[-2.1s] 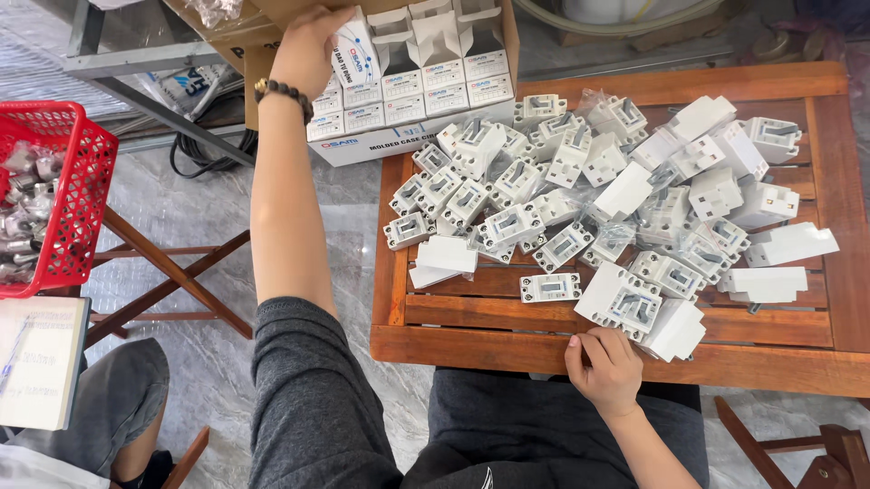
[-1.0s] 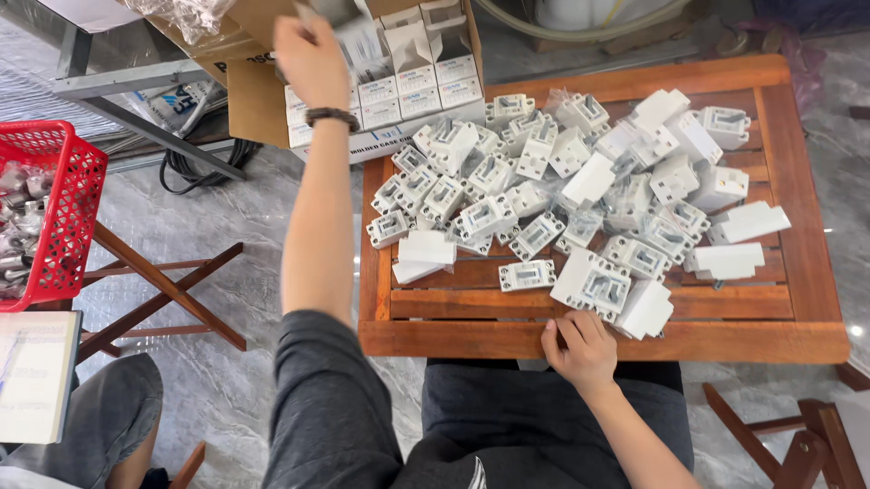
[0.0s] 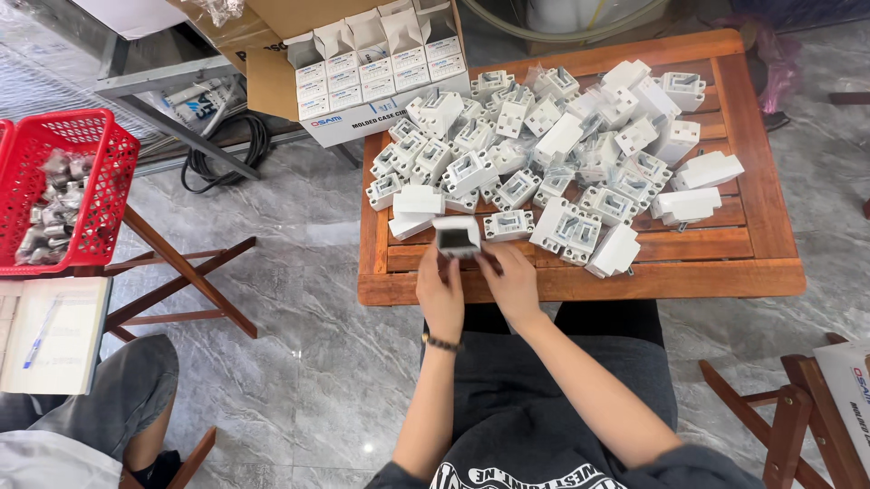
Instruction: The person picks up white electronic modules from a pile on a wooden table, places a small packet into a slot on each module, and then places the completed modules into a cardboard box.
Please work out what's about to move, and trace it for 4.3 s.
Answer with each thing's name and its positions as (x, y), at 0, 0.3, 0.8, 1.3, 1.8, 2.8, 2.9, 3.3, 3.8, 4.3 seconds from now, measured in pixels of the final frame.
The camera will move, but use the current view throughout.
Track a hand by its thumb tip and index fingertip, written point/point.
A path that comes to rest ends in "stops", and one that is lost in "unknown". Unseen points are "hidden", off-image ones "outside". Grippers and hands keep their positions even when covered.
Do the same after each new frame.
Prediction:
white circuit breaker module: (614, 251) (614, 251) (614, 251) (590, 281) (518, 265) (552, 273) (554, 275) (539, 292) (550, 285) (578, 284)
left hand: (451, 259)/(437, 239) (448, 245)/(437, 230) (471, 274)/(467, 263) (517, 299)/(523, 277) (496, 265)/(502, 254) (521, 265)/(545, 243) (515, 274)/(540, 253) (540, 278)/(526, 265) (537, 279)/(531, 262) (543, 303)/(567, 265)
right hand: (478, 255)/(482, 245) (476, 241)/(482, 237) (581, 284)/(643, 250) (572, 310)/(617, 262) (508, 300)/(535, 246) (574, 266)/(566, 243) (580, 271)/(608, 228) (628, 358)/(552, 258) (637, 357)/(595, 239) (609, 274)/(601, 253)

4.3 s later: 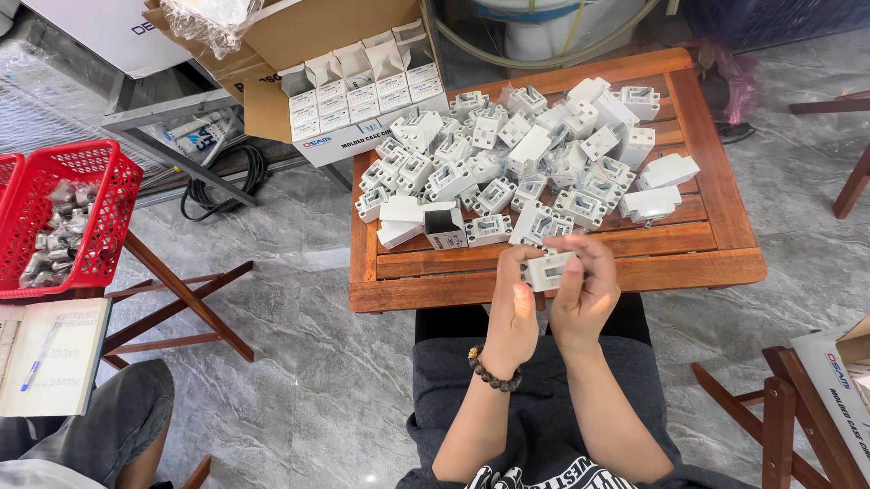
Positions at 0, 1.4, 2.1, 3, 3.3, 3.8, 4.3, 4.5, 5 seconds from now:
white circuit breaker module: (551, 272) (548, 251) (564, 256) (541, 271) (539, 266) (547, 273) (558, 264) (545, 265) (538, 276)
left hand: (514, 283)/(538, 253) (551, 296)/(523, 241) (529, 298)/(515, 240) (516, 287)/(494, 236) (516, 285)/(493, 235) (530, 291)/(519, 246) (527, 289)/(521, 243) (526, 298)/(510, 245) (526, 294)/(514, 252)
right hand: (574, 256)/(567, 239) (562, 275)/(580, 236) (539, 285)/(577, 235) (546, 290)/(572, 245) (555, 283)/(575, 246) (541, 293)/(563, 243) (547, 285)/(561, 255) (541, 285)/(556, 247) (535, 294)/(567, 236)

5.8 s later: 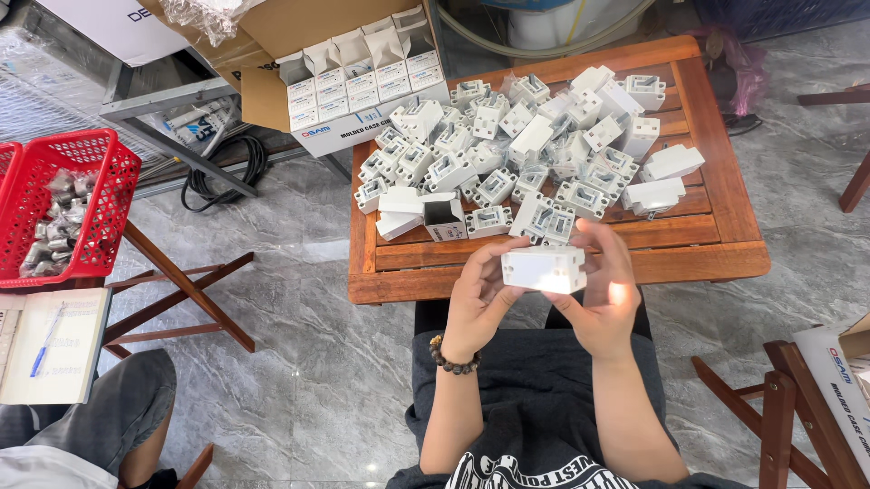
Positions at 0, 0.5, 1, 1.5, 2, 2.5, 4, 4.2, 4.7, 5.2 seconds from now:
small white cardboard product box: (443, 216) (443, 216) (443, 216) (443, 216) (441, 213) (473, 235) (497, 249) (499, 249) (496, 246) (501, 251)
white circuit breaker module: (544, 269) (545, 274) (536, 264) (500, 263) (440, 261) (441, 263) (487, 253) (488, 246) (490, 251) (496, 256)
left hand: (521, 283)/(511, 245) (531, 287)/(520, 251) (529, 293)/(517, 240) (493, 280)/(472, 237) (424, 282)/(404, 245) (424, 285)/(406, 247) (480, 265)/(477, 230) (476, 258)/(485, 231) (488, 262)/(499, 238) (474, 266)/(461, 235)
right hand: (544, 284)/(593, 227) (542, 291)/(557, 246) (541, 280)/(563, 240) (533, 280)/(543, 233) (458, 249)/(446, 218) (491, 262)/(481, 251) (515, 264)/(502, 234) (516, 260)/(504, 231) (516, 256)/(513, 251) (549, 244)/(529, 238)

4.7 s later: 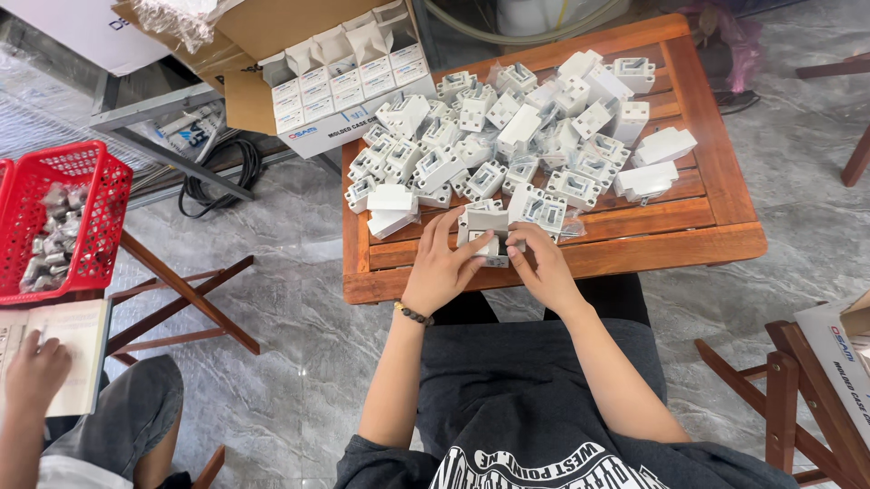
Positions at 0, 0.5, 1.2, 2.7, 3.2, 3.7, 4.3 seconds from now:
small white cardboard product box: (488, 239) (492, 245) (493, 246) (489, 246) (489, 244) (489, 248) (380, 195)
left hand: (482, 256)/(492, 231) (468, 260)/(454, 229) (474, 245)/(485, 230) (483, 259)/(490, 247) (484, 261)/(492, 253) (488, 265)/(495, 254) (375, 217)/(364, 180)
right hand: (509, 248)/(506, 243) (542, 235)/(523, 229) (512, 238)/(508, 227) (507, 255)/(502, 248) (508, 258)/(501, 256) (498, 263)/(501, 259) (494, 268)/(495, 264)

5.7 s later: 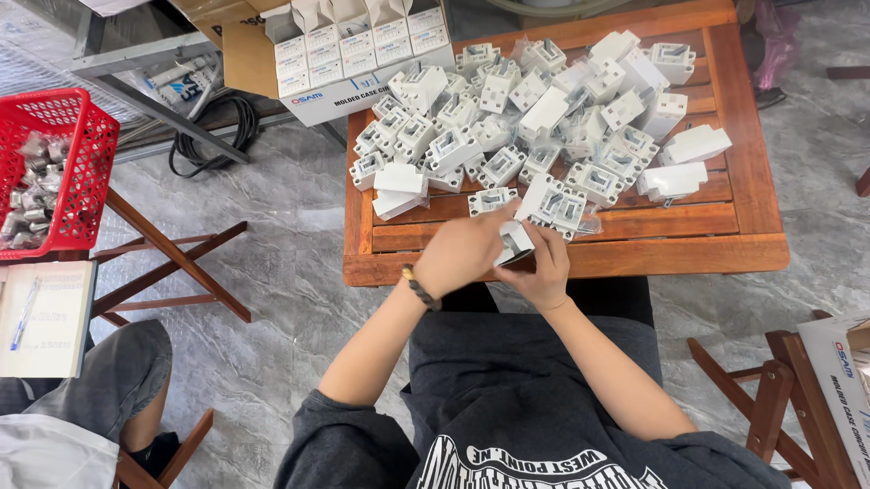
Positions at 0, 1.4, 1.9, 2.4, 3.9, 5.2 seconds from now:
small white cardboard product box: (513, 243) (508, 240) (505, 235) (501, 241) (492, 247) (492, 247)
small clear packet of screws: (589, 221) (589, 221) (589, 221) (591, 224) (532, 238) (539, 259)
left hand: (492, 238)/(514, 201) (484, 242)/(497, 242) (511, 257)/(491, 212) (508, 266)/(462, 214) (519, 247)/(517, 241) (520, 257)/(534, 254)
right hand: (491, 254)/(526, 222) (494, 253)/(532, 215) (501, 258)/(539, 220) (577, 238)/(589, 223) (556, 240)/(551, 234) (557, 249)/(549, 239)

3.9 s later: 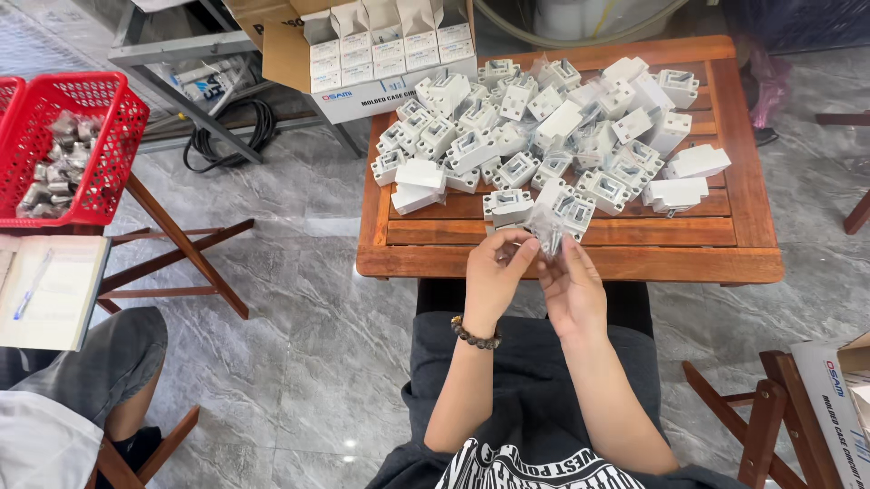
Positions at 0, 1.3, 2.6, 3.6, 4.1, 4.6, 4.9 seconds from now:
small clear packet of screws: (546, 234) (555, 249) (550, 251) (551, 257) (557, 249) (559, 248) (557, 242)
left hand: (534, 240)/(532, 236) (536, 248)/(550, 246) (520, 261)/(543, 235) (541, 270)/(551, 252) (546, 261)/(548, 253) (548, 262)/(560, 252) (546, 261)/(552, 255)
right hand: (567, 241)/(562, 236) (570, 246)/(562, 237) (561, 264)/(563, 247) (555, 260)/(560, 246) (557, 264)/(564, 250) (563, 257)/(571, 248) (564, 257)/(568, 232)

